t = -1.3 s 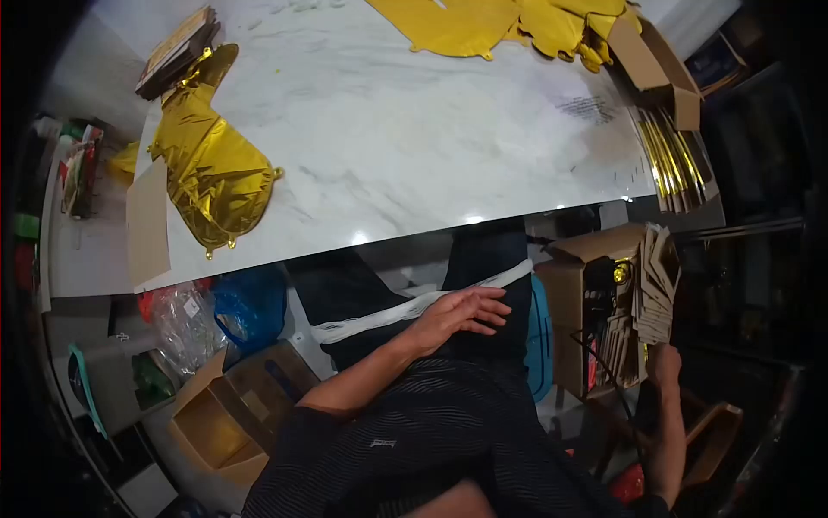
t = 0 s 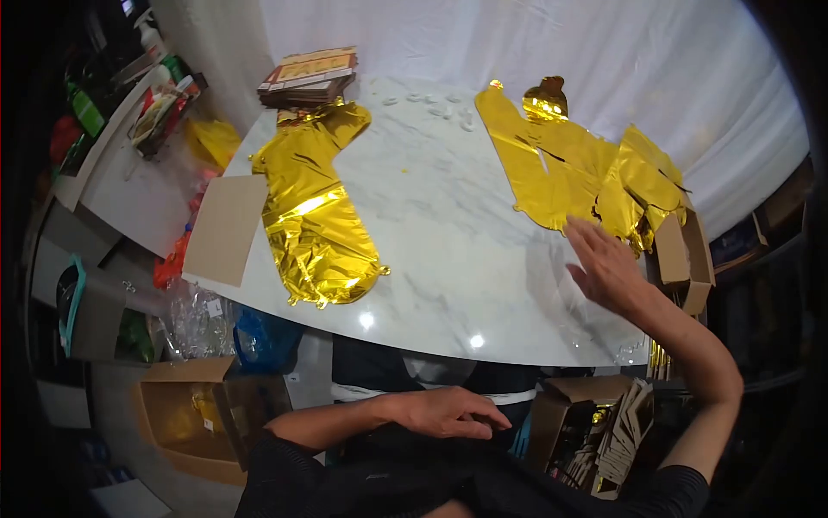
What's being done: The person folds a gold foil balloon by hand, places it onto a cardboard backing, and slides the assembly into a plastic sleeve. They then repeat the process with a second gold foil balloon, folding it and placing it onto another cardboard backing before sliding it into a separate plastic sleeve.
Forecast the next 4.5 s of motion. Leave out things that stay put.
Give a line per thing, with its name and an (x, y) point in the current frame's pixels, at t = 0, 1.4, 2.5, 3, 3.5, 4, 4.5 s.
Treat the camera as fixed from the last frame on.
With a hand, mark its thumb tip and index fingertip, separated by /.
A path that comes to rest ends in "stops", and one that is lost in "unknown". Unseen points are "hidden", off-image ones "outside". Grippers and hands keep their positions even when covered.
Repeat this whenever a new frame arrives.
gold foil letter A balloon: (550, 168) (541, 162) (652, 79) (583, 117) (527, 240) (530, 230) (505, 229)
left hand: (487, 436)/(509, 425) (527, 187)/(529, 160) (544, 157)/(530, 137) (493, 80)/(537, 115) (492, 143)/(477, 173) (468, 179)/(490, 153) (464, 260)/(476, 211)
right hand: (575, 262)/(569, 227) (556, 185)/(559, 192) (708, 12)/(706, 24) (568, 167)/(570, 164) (487, 323)/(474, 302) (490, 336)/(476, 310) (502, 311)/(509, 257)

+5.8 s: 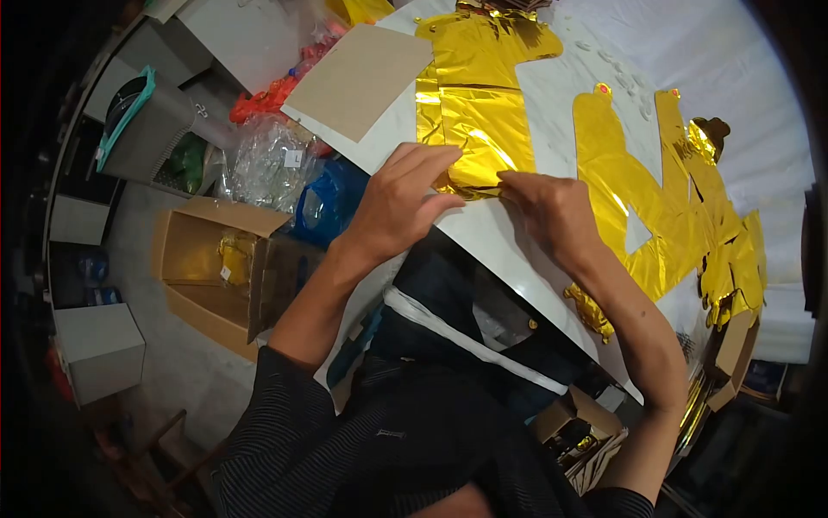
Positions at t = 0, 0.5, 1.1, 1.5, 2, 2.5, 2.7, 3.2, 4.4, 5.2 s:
gold foil number 1 balloon: (476, 110) (476, 103) (475, 106) (474, 107) (475, 104) (473, 100) (474, 101) (486, 85) (760, 139) (760, 241)
left hand: (455, 197)/(459, 153) (479, 179)/(471, 154) (472, 153)/(462, 149) (469, 152)/(462, 144) (473, 182)/(476, 159) (479, 167)/(460, 158) (470, 161)/(455, 156) (444, 118)/(428, 94) (688, 28)/(666, 58) (738, 140)/(728, 150)
right hand: (509, 201)/(502, 180) (499, 183)/(505, 177) (519, 187)/(517, 161) (502, 201)/(502, 180) (501, 178)/(504, 174) (494, 168)/(502, 172) (490, 175)/(503, 155) (505, 113)/(507, 111) unknown

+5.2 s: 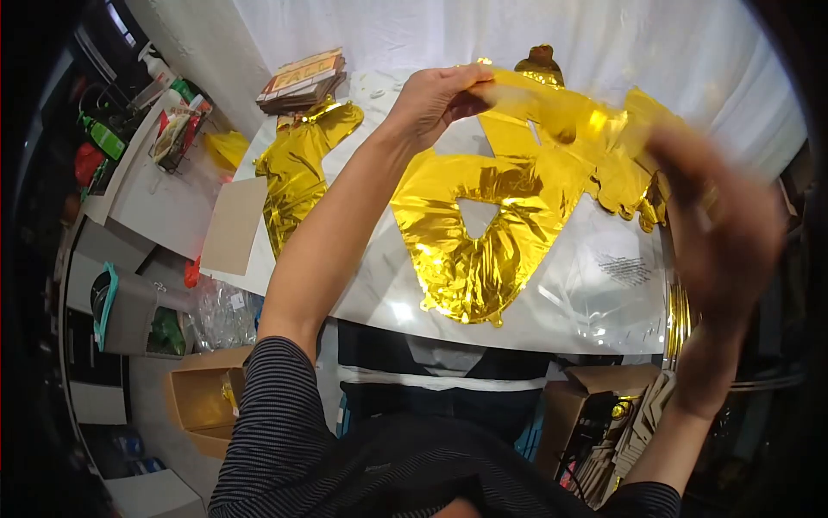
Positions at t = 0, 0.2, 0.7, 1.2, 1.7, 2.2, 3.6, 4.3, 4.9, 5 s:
gold foil number 1 balloon: (576, 117) (490, 196) (484, 218) (481, 207) (484, 209) (484, 209) (515, 225) stops
gold foil crown-shaped balloon: (634, 162) (634, 162) (634, 162) (634, 162) (634, 162) (634, 162) (644, 158) (645, 160) (649, 154) (651, 154)
left hand: (476, 62)/(488, 77) (465, 131)/(469, 121) (463, 144)/(466, 135) (458, 129)/(457, 119) (454, 135)/(452, 121) (450, 134)/(448, 117) (465, 245)/(476, 213) (606, 184)/(607, 161) (626, 158)/(622, 151) (629, 159)/(624, 152)
right hand: (656, 166)/(648, 122) (495, 292)/(484, 273) (473, 309)/(462, 296) (462, 317)/(455, 295) (454, 320)/(457, 295) (453, 319)/(457, 296) (620, 195)/(626, 198) (631, 185)/(632, 180) (636, 164)/(642, 179) (640, 160)/(652, 179)

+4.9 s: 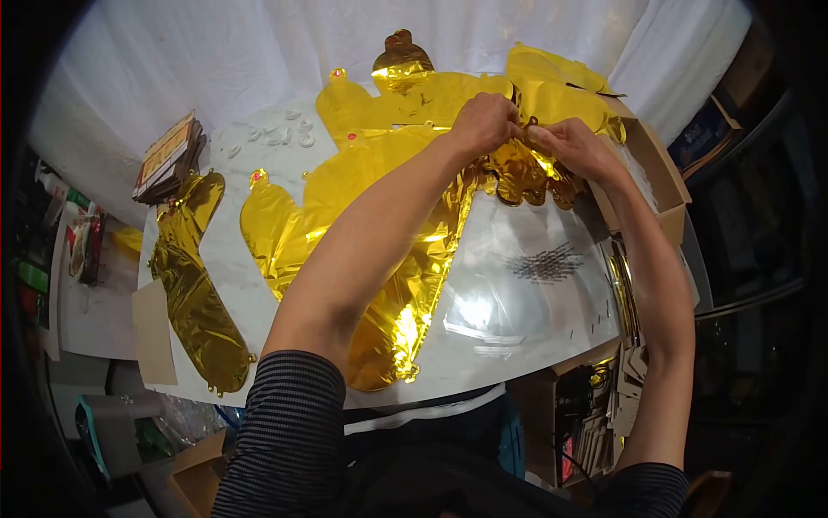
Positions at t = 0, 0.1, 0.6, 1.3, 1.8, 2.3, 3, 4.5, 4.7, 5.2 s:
gold foil crown-shaped balloon: (550, 117) (553, 116) (558, 95) (616, 18) (519, 106) (412, 58) (371, 173) (357, 284) (354, 284) (340, 294)
left hand: (520, 133)/(514, 126) (523, 133)/(516, 126) (533, 140)/(522, 116) (510, 22)/(519, 59) (492, 121)/(486, 119) outside/(398, 1) (359, 120)/(363, 109) (326, 170)/(316, 153) (321, 174)/(311, 157) (307, 187)/(302, 165)
right hand: (533, 138)/(545, 152) (537, 131)/(558, 148) (575, 76)/(578, 84) outside (519, 150)/(509, 149) (579, 121)/(584, 121) (416, 236)/(415, 230) (390, 347)/(418, 359) (394, 346)/(422, 357) (384, 351)/(418, 361)

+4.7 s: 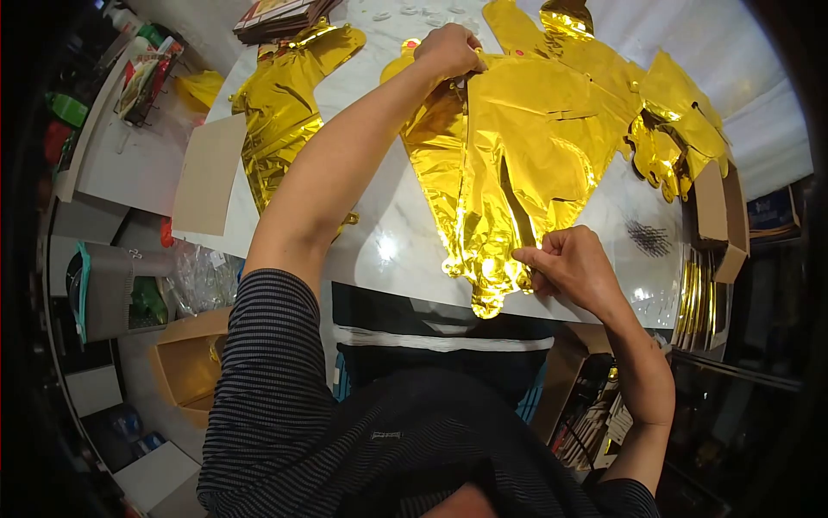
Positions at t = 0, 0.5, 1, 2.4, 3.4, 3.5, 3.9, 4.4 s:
gold foil letter A balloon: (437, 149) (437, 149) (436, 166) (518, 139) (494, 150) (486, 151) (487, 144) (499, 177)
gold foil crown-shaped balloon: (524, 175) (519, 174) (512, 178) (544, 183) (537, 180) (536, 180) (526, 178) (514, 190)
left hand: (484, 70)/(476, 51) (475, 74)/(475, 52) (470, 124)/(468, 111) (526, 84)/(511, 91) (469, 176)/(474, 113) (470, 184)/(474, 113) unknown
right hand: (523, 253)/(546, 274) (522, 253)/(547, 275) (507, 185)/(513, 161) (491, 195)/(505, 166) (492, 193)/(500, 166) (493, 191)/(501, 165) (501, 182)/(506, 157) (490, 111)/(469, 92)

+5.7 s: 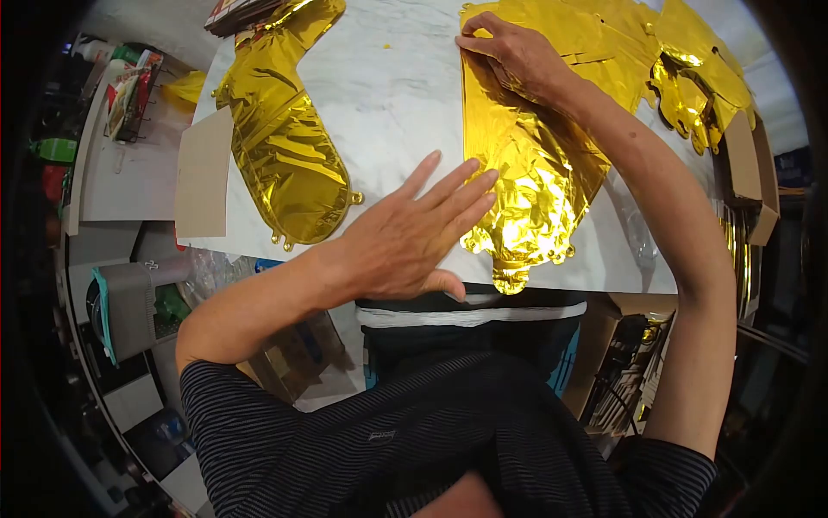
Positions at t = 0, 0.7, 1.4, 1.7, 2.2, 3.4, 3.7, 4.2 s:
gold foil letter A balloon: (517, 142) (530, 125) (534, 125) (543, 118) (544, 119) (545, 123) (537, 118) (545, 124)
gold foil crown-shaped balloon: (530, 162) (542, 141) (544, 133) (550, 126) (551, 127) (546, 139) stops
left hand: (465, 299)/(487, 193) (508, 119)/(486, 29) (514, 130)/(478, 55) (513, 128)/(484, 56) unknown
right hand: (480, 54)/(456, 43) (482, 61)/(468, 48) outside (609, 26)/(622, 49) outside/(595, 18) (625, 66)/(612, 38) (565, 79)/(545, 42) (637, 70)/(645, 72)

